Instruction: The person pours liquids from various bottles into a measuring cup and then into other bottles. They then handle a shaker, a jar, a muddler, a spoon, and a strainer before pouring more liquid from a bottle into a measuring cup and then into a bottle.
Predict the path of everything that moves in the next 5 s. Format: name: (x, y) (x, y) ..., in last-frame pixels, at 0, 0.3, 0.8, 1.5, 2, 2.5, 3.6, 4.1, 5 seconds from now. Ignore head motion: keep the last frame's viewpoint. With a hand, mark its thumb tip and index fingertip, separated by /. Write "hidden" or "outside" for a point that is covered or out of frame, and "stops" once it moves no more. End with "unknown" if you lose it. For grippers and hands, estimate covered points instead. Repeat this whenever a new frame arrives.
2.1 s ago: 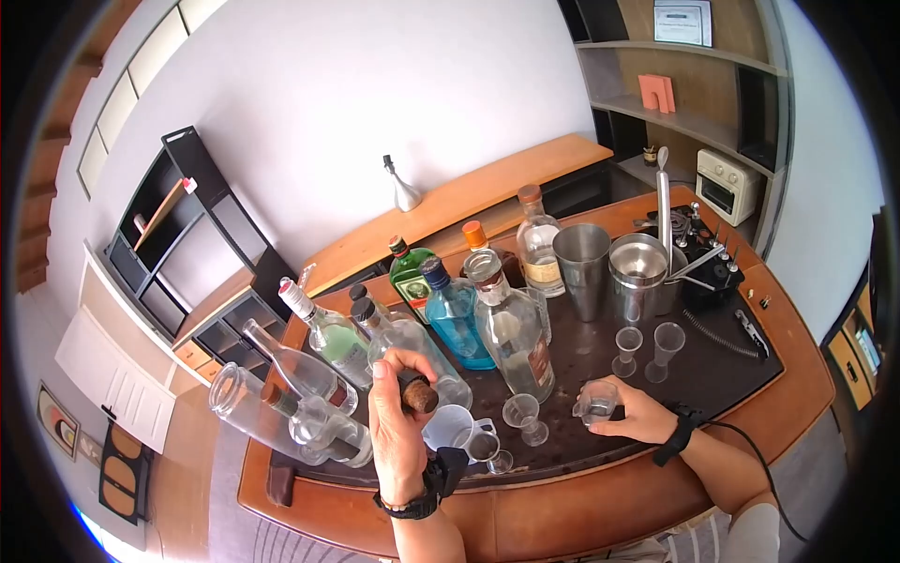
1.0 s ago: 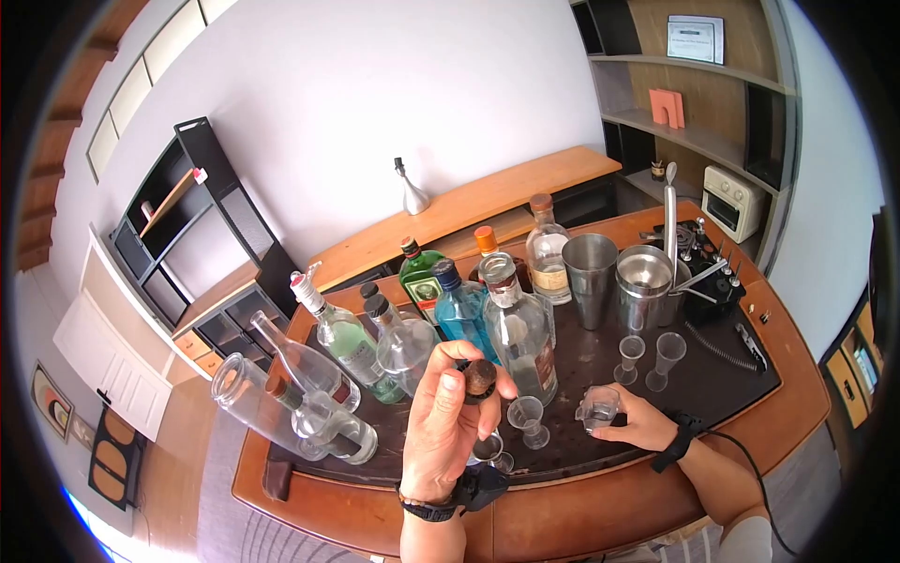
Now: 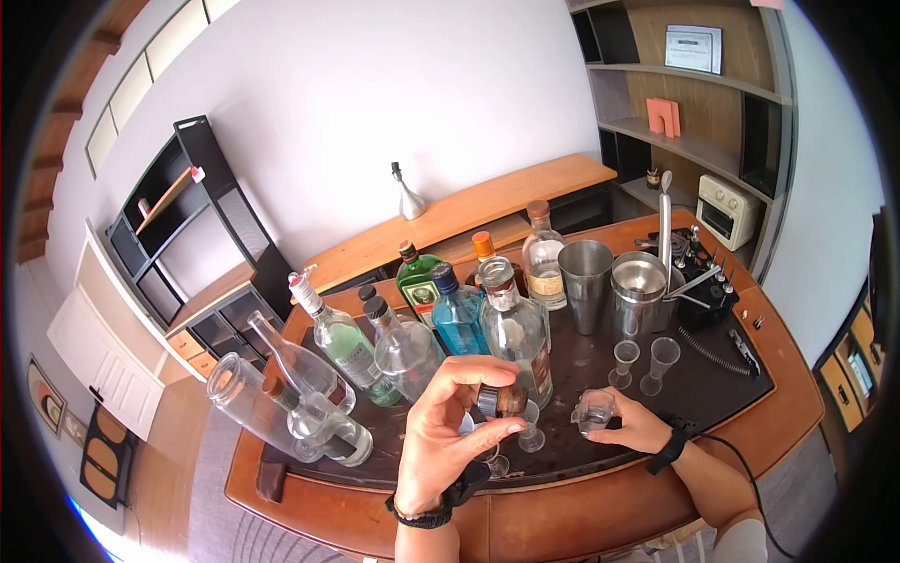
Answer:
brown bottle stopper with black top: (502, 400) (482, 384) (412, 371) (352, 377) stops
small clear glass measuring cup: (593, 412) (595, 411) (588, 342) (535, 255) (531, 249) (527, 242) stops
left hand: (532, 433)/(501, 377) (502, 413)/(476, 362) (434, 394)/(398, 347) (366, 393)/(339, 349) (380, 397)/(350, 353) stops
right hand: (587, 438)/(584, 401) (589, 437)/(585, 402) (580, 370)/(580, 317) (532, 286)/(526, 229) (529, 283)/(517, 225) (528, 280)/(508, 217) (538, 275)/(505, 212) (533, 277)/(502, 211) (541, 273)/(503, 212)

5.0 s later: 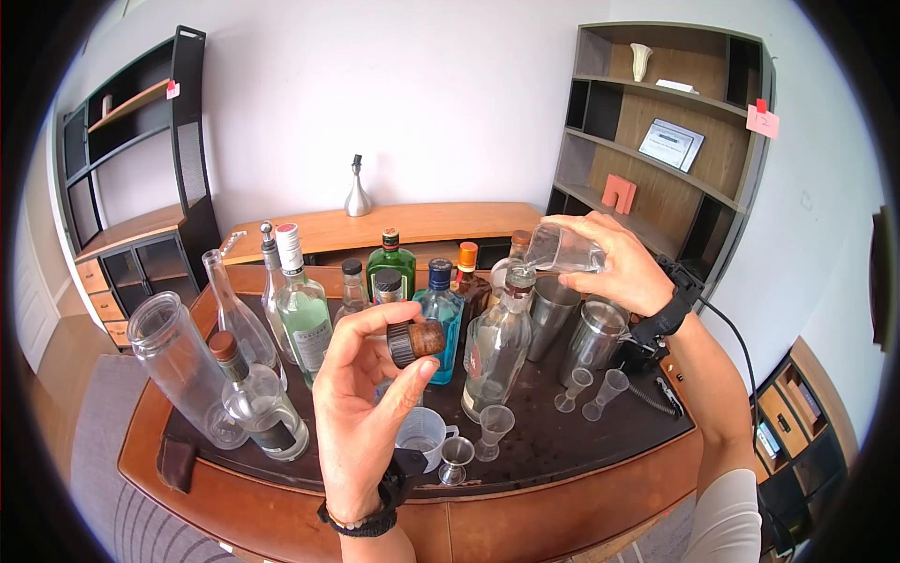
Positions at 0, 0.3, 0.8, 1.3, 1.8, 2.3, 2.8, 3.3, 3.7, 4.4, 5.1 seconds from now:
brown bottle stopper with black top: (415, 341) (415, 341) (416, 344) (417, 345) (418, 345) (417, 346) (419, 345) (429, 334) (438, 335) (521, 251) (517, 258)
small clear glass measuring cup: (565, 249) (565, 250) (561, 251) (559, 251) (559, 251) (557, 253) (585, 275) (562, 403) (554, 412) stops
left hand: (438, 365)/(407, 309) (437, 365)/(407, 310) (437, 366)/(407, 311) (437, 367)/(409, 311) (439, 368)/(411, 313) (435, 369)/(409, 314) (441, 371)/(409, 314) (463, 343)/(416, 300) (458, 336)/(437, 313) (535, 264)/(537, 232) (534, 272)/(531, 237)
right hand: (569, 284)/(550, 225) (569, 283)/(548, 226) (567, 282)/(544, 223) (568, 282)/(543, 222) (572, 279)/(543, 221) (570, 281)/(540, 222) (578, 300)/(580, 246) (553, 427)/(555, 387) (546, 433)/(546, 399) (563, 432)/(565, 387) (562, 430)/(564, 389)

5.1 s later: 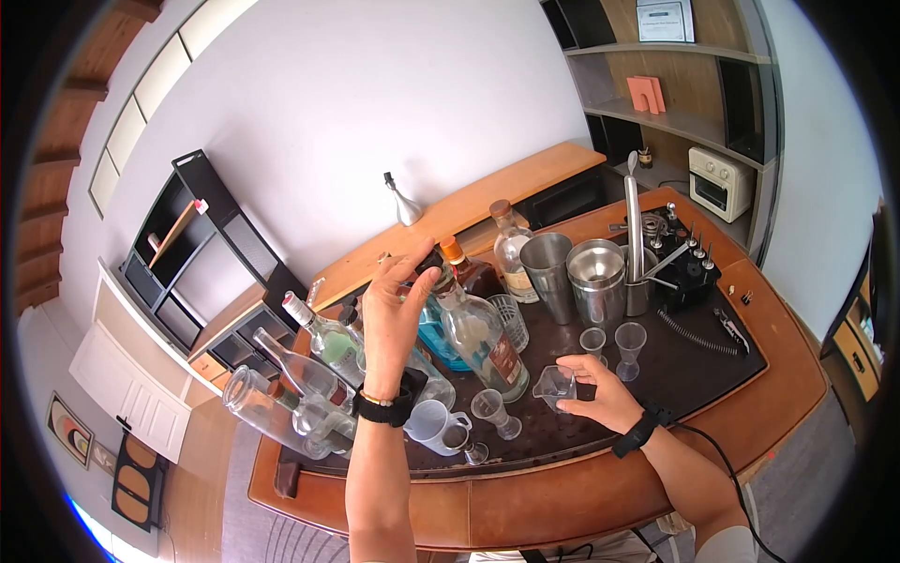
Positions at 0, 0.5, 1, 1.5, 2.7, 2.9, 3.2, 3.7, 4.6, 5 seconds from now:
brown bottle stopper with black top: (429, 263) (437, 268) (431, 269) (431, 269) (427, 278) (434, 284) (438, 281) (402, 288) (378, 261) (223, 172)
tall clear liquor bottle with reddish label: (481, 338) (481, 338) (481, 338) (481, 338) (481, 338) (481, 338) (481, 338) (481, 338) (463, 327) (335, 229)
left hand: (437, 274)/(427, 242) (430, 272)/(431, 247) (400, 320)/(376, 272) (457, 313)/(403, 257) (451, 295)/(437, 268) (458, 299)/(444, 276) (460, 295)/(449, 275) (364, 332)/(326, 292) (210, 419)/(216, 406) (211, 418)/(216, 405)
right hand: (560, 408)/(561, 361) (558, 409)/(560, 362) (557, 412)/(560, 364) (557, 414)/(558, 368) (558, 416)/(559, 369) (557, 417)/(561, 366) (556, 415)/(562, 358) (497, 347)/(491, 285) (417, 269)/(422, 249) (259, 155)/(280, 137)

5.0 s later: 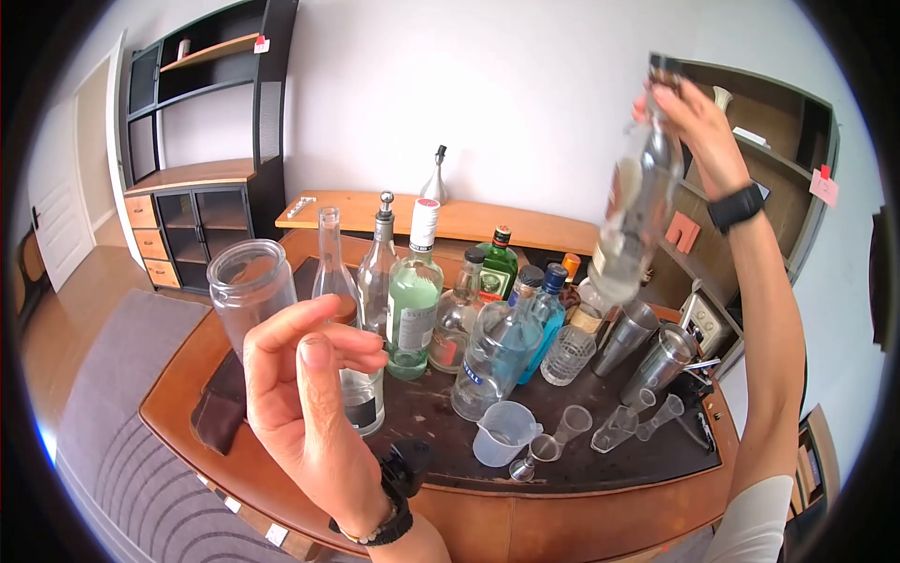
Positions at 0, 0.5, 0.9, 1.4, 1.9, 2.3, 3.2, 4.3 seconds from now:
brown bottle stopper with black top: (664, 72) (515, 71) (469, 138) (455, 180) (450, 192) stops
tall clear liquor bottle with reddish label: (637, 201) (470, 153) (450, 206) (452, 239) (449, 248) stops
left hand: (308, 331)/(320, 302) (317, 315)/(325, 294) (311, 311)/(319, 291) (307, 313)/(313, 294) (239, 331)/(240, 315) (258, 333)/(247, 316) (300, 335)/(288, 304) (518, 327)/(499, 309)
right hand: (658, 90)/(646, 89) (497, 84)/(501, 79) (456, 149)/(458, 145) (441, 194)/(446, 186) (437, 209)/(441, 196) (439, 212)/(443, 201) (675, 270)/(661, 252) (677, 333)/(668, 317)

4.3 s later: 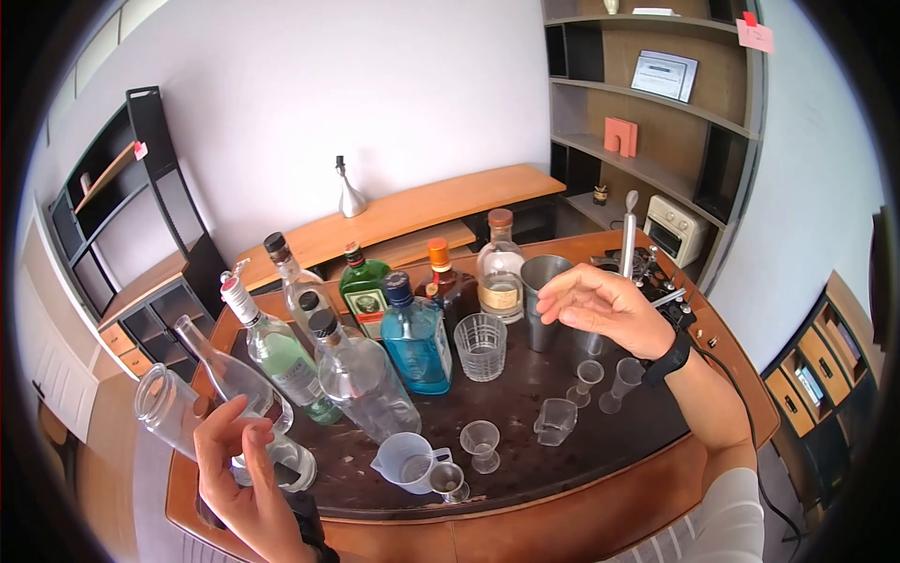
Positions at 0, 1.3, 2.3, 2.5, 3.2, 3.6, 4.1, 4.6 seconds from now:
blue gin bottle: (415, 342) (403, 350) (517, 316) (639, 393) (636, 436) (635, 437) (608, 425) (611, 421)
dark blue screw cap: (397, 287) (396, 294) (583, 168) (705, 297) (651, 381) (653, 374) (655, 378) (645, 385)
left hand: (247, 422)/(239, 405) (200, 449)/(187, 421) (226, 432)/(220, 409) (256, 432)/(250, 407) (626, 441)/(646, 389) (655, 394)/(674, 347) (656, 394)/(665, 356) (654, 393)/(652, 366)
right hand: (562, 317)/(544, 295) (390, 316)/(389, 295) (575, 197)/(547, 158) (695, 333)/(672, 272) (642, 418)/(635, 373) (640, 416)/(634, 359) (611, 470)/(623, 386) (611, 469)/(631, 391)

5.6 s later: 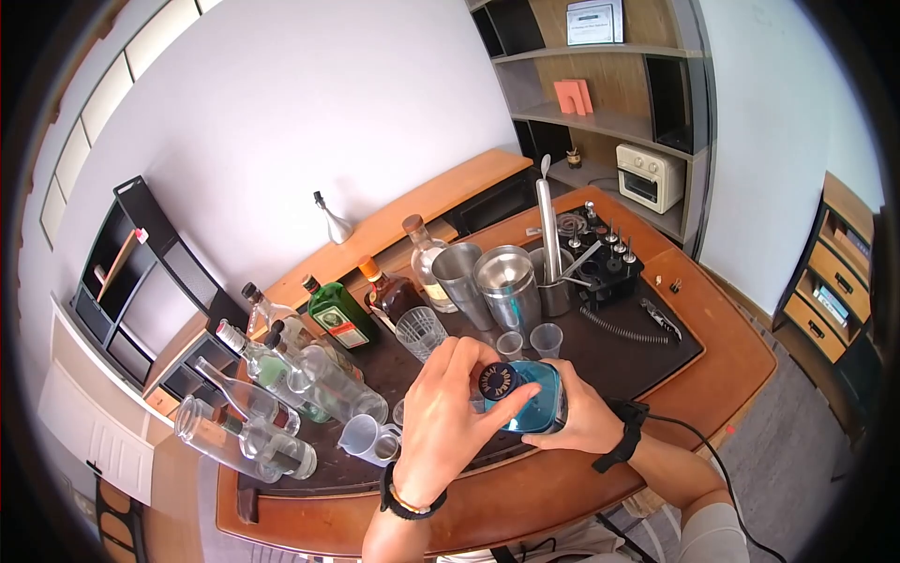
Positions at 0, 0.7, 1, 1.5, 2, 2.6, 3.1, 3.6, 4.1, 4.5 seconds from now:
blue gin bottle: (532, 397) (552, 396) (539, 390) (540, 387) stops
dark blue screw cap: (496, 381) (512, 378) (434, 369) (329, 471) (352, 455) hidden hidden hidden hidden hidden
translucent plastic measuring jug: (364, 438) (364, 438) (364, 438) (364, 438) (365, 434) (309, 455) (471, 447) (483, 429) stops
left hand: (522, 399)/(495, 359) (522, 396)/(523, 344) (452, 383)/(434, 342) (349, 464)/(329, 445) (383, 458)/(351, 425) (321, 475)/(283, 446) (480, 481)/(455, 428) (493, 459)/(469, 412) (482, 464)/(433, 409) (491, 394)/(457, 374)
right hand: (527, 443)/(538, 364) (526, 440)/(539, 365) (533, 430)/(545, 361) (536, 424)/(546, 357) stops

